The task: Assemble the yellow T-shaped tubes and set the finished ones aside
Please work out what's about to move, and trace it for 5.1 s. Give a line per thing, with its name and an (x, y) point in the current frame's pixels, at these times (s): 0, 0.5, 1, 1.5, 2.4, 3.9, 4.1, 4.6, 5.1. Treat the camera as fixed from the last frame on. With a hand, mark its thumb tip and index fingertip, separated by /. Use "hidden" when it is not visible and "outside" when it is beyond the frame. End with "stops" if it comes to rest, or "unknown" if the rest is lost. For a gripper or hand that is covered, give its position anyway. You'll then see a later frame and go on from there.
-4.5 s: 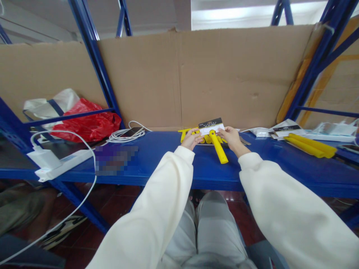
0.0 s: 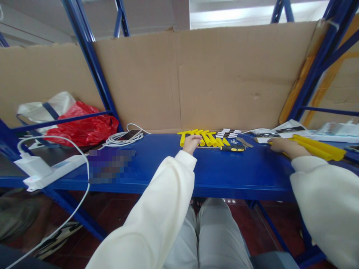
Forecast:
yellow T-shaped scraper handle: (183, 138) (183, 138) (184, 137) (192, 136) (210, 132) (203, 141) (202, 141) (198, 143) (197, 144)
left hand: (199, 141)/(202, 137) (193, 149)/(190, 140) (188, 146)/(188, 140) unknown

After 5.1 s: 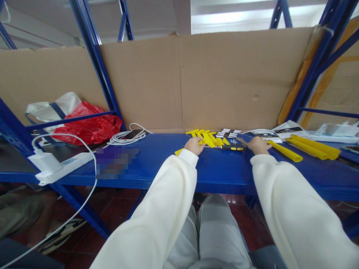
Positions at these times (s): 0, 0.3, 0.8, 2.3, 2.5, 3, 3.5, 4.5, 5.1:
thin metal blade: (243, 142) (243, 142) (244, 142) (209, 139) stops
right hand: (240, 140)/(249, 141) (238, 139)/(249, 141) (239, 141)/(248, 141) (213, 141)/(216, 142) (214, 143)/(216, 145) (216, 144)/(217, 146) (214, 143)/(217, 145) (209, 141)/(214, 144) (209, 143)/(214, 144)

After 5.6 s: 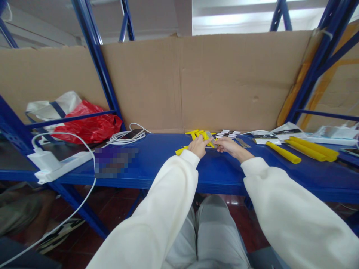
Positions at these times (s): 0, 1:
thin metal blade: (211, 139) (219, 145)
left hand: (202, 146)/(211, 139) (208, 147)/(219, 142)

